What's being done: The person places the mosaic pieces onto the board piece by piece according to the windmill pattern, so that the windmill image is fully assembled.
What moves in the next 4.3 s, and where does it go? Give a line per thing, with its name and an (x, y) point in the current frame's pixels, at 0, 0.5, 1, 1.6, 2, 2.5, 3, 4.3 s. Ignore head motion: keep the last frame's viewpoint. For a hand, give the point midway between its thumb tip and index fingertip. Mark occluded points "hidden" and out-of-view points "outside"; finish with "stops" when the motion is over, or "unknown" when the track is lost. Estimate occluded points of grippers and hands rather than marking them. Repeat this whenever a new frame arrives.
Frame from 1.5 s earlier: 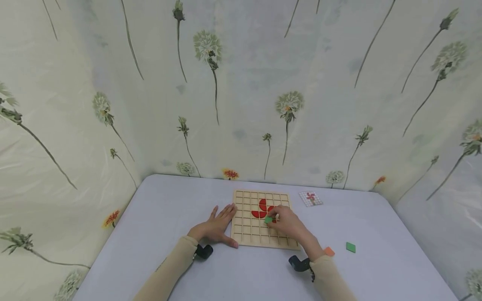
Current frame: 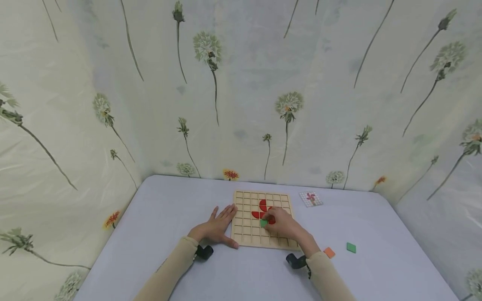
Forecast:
orange square tile: (329, 253) (329, 253) hidden hidden hidden (328, 252) (316, 240) (264, 230)
right hand: (272, 221) (272, 220) (288, 224) (322, 239) (331, 246) (335, 249) (322, 238) (271, 228)

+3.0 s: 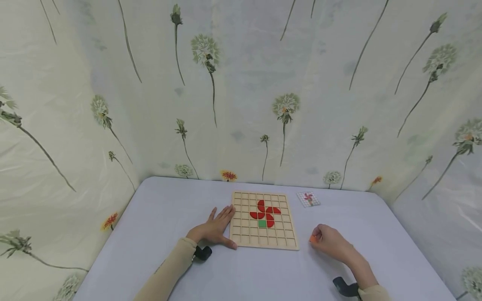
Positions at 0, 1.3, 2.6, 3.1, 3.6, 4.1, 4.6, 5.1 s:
orange square tile: (313, 240) (262, 231) stops
green square tile: (348, 247) (348, 247) (348, 247) (348, 247) (349, 246) (350, 245) (345, 241) (310, 233)
right hand: (320, 237) (269, 228) (271, 227) (306, 230) (342, 232) (352, 240) (349, 238) (314, 230)

